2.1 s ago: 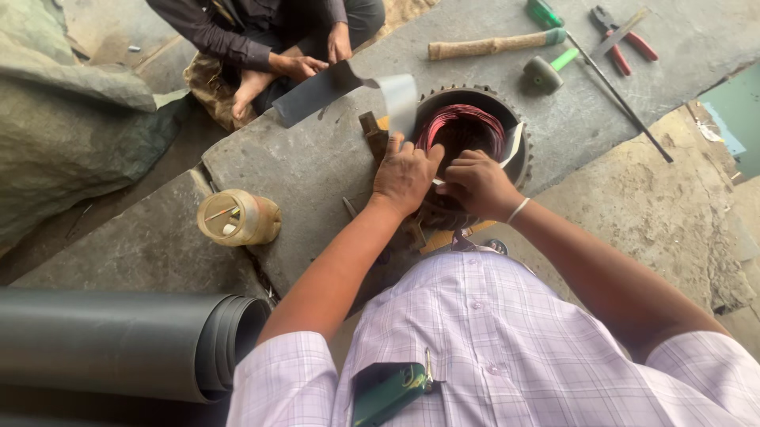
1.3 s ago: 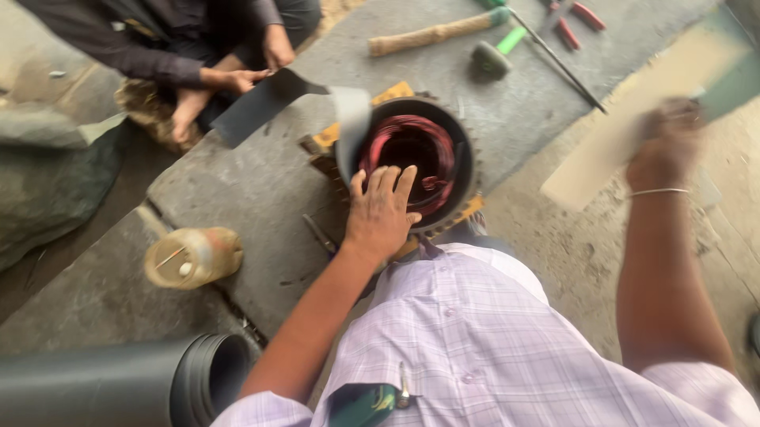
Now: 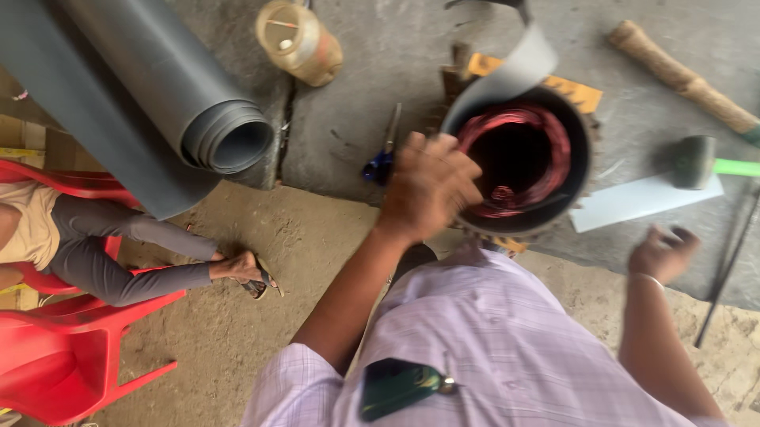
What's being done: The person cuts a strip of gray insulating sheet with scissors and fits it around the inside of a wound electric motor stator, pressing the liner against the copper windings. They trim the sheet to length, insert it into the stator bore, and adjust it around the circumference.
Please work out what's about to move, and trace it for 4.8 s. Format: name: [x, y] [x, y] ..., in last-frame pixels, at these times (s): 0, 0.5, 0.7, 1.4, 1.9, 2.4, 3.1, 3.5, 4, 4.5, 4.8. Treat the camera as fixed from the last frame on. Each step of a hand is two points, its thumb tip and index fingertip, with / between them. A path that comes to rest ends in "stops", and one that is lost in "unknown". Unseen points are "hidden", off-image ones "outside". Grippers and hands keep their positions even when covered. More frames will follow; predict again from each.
blue-handled scissors: [385, 152] [394, 141] [389, 152] [520, 143] [666, 224] [593, 219] [559, 212] [558, 212] [543, 219] [536, 228] [537, 231]
long gray insulating strip: [522, 62] [522, 62] [522, 62] [522, 62] [526, 52] [514, 57] [520, 52] [522, 51] [527, 48] [534, 48] [540, 49]
left hand: [469, 193]/[465, 174] [406, 166]/[380, 139] [396, 156]/[387, 147] [525, 179]/[540, 152] [506, 204]/[511, 184] [486, 209]/[489, 204] [485, 223]/[497, 180] [481, 201]/[493, 194] [464, 197]/[473, 185] [458, 183]/[464, 183] [462, 185]/[468, 184]
right hand: [655, 220]/[681, 218] [611, 315]/[641, 324] [586, 324]/[610, 329] [494, 220]/[513, 176] [644, 264]/[664, 238] [631, 251]/[634, 210] [590, 242]/[594, 204] [583, 235]/[591, 211] [566, 248]/[578, 226] [561, 265]/[568, 239] [558, 269]/[568, 244]

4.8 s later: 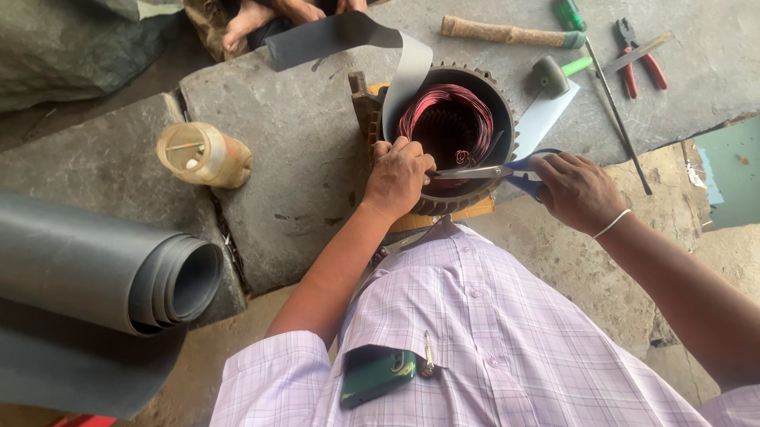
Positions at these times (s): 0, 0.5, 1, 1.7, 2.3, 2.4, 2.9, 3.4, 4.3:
blue-handled scissors: [503, 171] [499, 178] [492, 178] [486, 195] [467, 204] [459, 201] [466, 252] [437, 237] [402, 203]
long gray insulating strip: [412, 57] [414, 61] [415, 55] [404, 55] [390, 55] [396, 58] [386, 59] [390, 66] [381, 64]
left hand: [426, 177]/[430, 172] [422, 173]/[425, 173] [415, 172]/[418, 169] [401, 156]/[401, 164] [391, 202]/[404, 165] [388, 203]/[403, 170] [376, 179]/[398, 177] [372, 188]/[395, 175] [374, 182]/[389, 174]
right hand: [536, 188]/[530, 165] [524, 199]/[526, 175] [514, 197]/[519, 180] [508, 220]/[513, 200] [486, 231]/[492, 214] [477, 232]/[482, 213] [458, 284]/[483, 275] [434, 249]/[443, 277] [391, 209]/[398, 243]

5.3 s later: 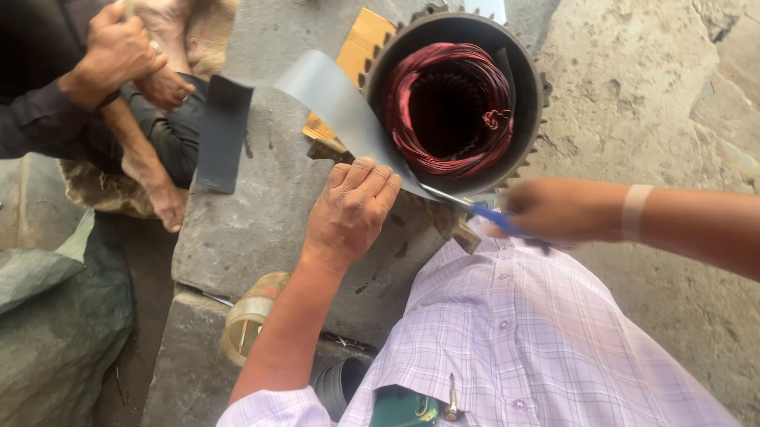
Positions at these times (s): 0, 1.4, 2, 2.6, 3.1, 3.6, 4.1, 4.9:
blue-handled scissors: [475, 209] [625, 175] [616, 167] [569, 181] [497, 174] [517, 163] [524, 175] [549, 179]
long gray insulating strip: [315, 85] [456, 102] [436, 107] [334, 47] [314, 40] [311, 44] [318, 45] [287, 155]
left hand: [384, 194]/[393, 176] [627, 118]/[616, 102] [616, 135]/[607, 116] [421, 50]/[456, 66] [391, 33]/[429, 49] [397, 32]/[426, 45] [407, 40]/[423, 67] [393, 286]/[382, 295]
right hand: [484, 228]/[520, 240] [621, 224]/[595, 206] [607, 211]/[589, 206] [562, 215]/[536, 224] [476, 197]/[469, 222] [500, 186]/[497, 219] [522, 204]/[505, 229] [553, 218]/[520, 224]

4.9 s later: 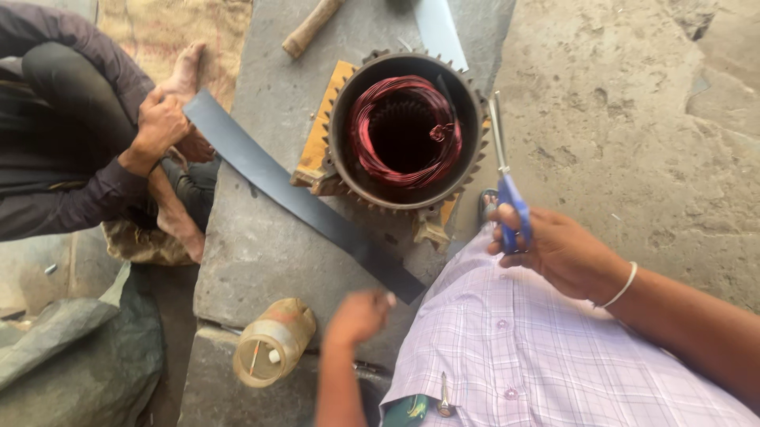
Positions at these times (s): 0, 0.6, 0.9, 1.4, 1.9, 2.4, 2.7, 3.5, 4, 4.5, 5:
blue-handled scissors: [505, 176] [474, 224] [437, 202] [403, 192] [407, 188] [438, 182] [450, 160] [493, 112] [552, 37] [536, 27] [509, 6]
small gray sheet offcut: [444, 90] [459, 116] [465, 126] [473, 129] [471, 126] [461, 117] [450, 105] [443, 98] [401, 54] [472, 296] hidden
left hand: [392, 299]/[385, 310] [451, 116]/[458, 123] [459, 114]/[463, 123] [471, 110]/[465, 120] [474, 118]/[477, 122] [470, 105]/[464, 109] [451, 83]/[454, 93] [439, 79]/[444, 92] [376, 71]/[382, 57] [459, 301]/[454, 295] [342, 53]/[295, 25]
right hand: [511, 209]/[490, 221] [468, 239]/[460, 252] [441, 245]/[441, 257] [427, 229]/[429, 243] [437, 232]/[443, 246] [460, 223]/[473, 250] [459, 200]/[482, 232] [458, 138]/[479, 145] [519, 112]/[580, 99] [532, 82]/[544, 82] [503, 48]/[512, 41]

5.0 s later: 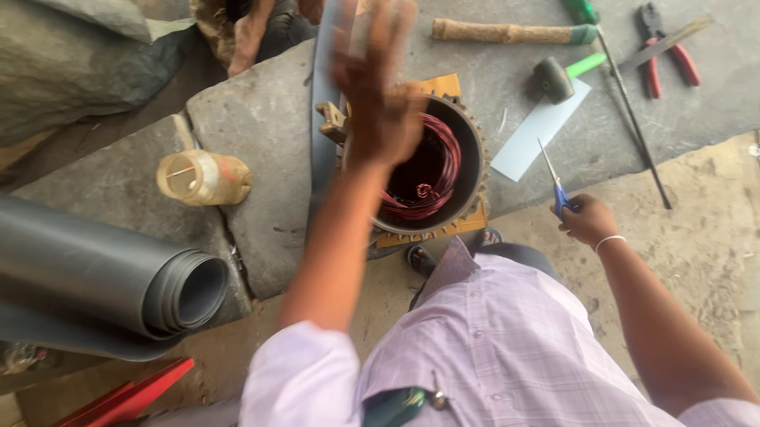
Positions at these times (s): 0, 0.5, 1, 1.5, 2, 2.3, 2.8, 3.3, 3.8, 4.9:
white insulating paper strip: [538, 130] [538, 130] [538, 130] [529, 150] [507, 83] [462, 64] [433, 79] [389, 128] [382, 125] [413, 117]
blue-handled scissors: [557, 186] [576, 147] [601, 133] stops
left hand: [418, 85]/[412, 35] [440, 191]/[417, 177] [476, 233]/[446, 205] [442, 261]/[430, 243] [516, 125]/[503, 129] [460, 112]/[443, 103] [446, 163]/[426, 165] [450, 159]/[430, 162] [428, 159]/[408, 147] [387, 121]/[388, 129]
right hand: [549, 205]/[562, 208] [571, 171]/[581, 157] [534, 199]/[513, 149] [519, 189]/[513, 187] [556, 133]/[535, 84] [500, 126]/[494, 126] [463, 123]/[473, 123] [457, 129]/[461, 128] [443, 138]/[447, 129] [426, 117]/[431, 118]

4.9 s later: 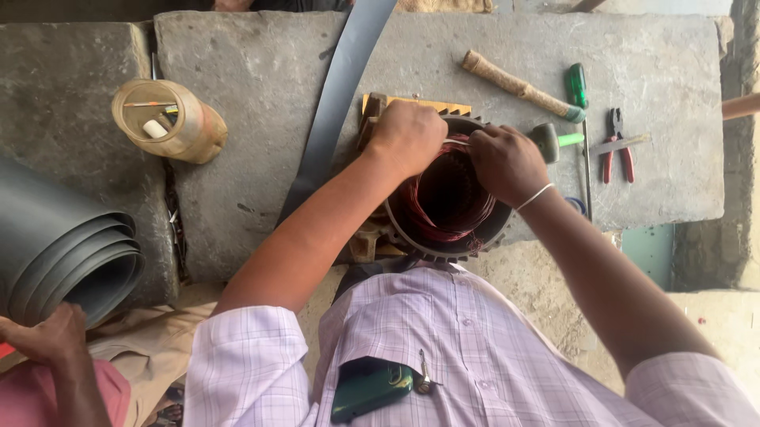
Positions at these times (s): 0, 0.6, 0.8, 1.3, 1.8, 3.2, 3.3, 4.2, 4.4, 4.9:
white insulating paper strip: [457, 141] [446, 147] [485, 155] [488, 163] [456, 136] [396, 137] [395, 136] [446, 141] [443, 139] [417, 134]
left hand: [423, 135]/[419, 143] [422, 145]/[416, 156] [459, 142]/[454, 144] [465, 141]/[459, 149] [429, 133]/[432, 136] [389, 139]/[385, 142] [386, 137]/[381, 145] [455, 127]/[441, 135] [445, 133]/[438, 141] [259, 279]/[249, 271]
right hand: [469, 146]/[471, 148] [455, 144]/[450, 142] [504, 165]/[506, 166] [498, 180]/[506, 181] [479, 144]/[483, 149] [426, 139]/[412, 131] [425, 138]/[411, 129] [480, 174]/[478, 174] [480, 171]/[474, 173] [569, 216]/[573, 233]

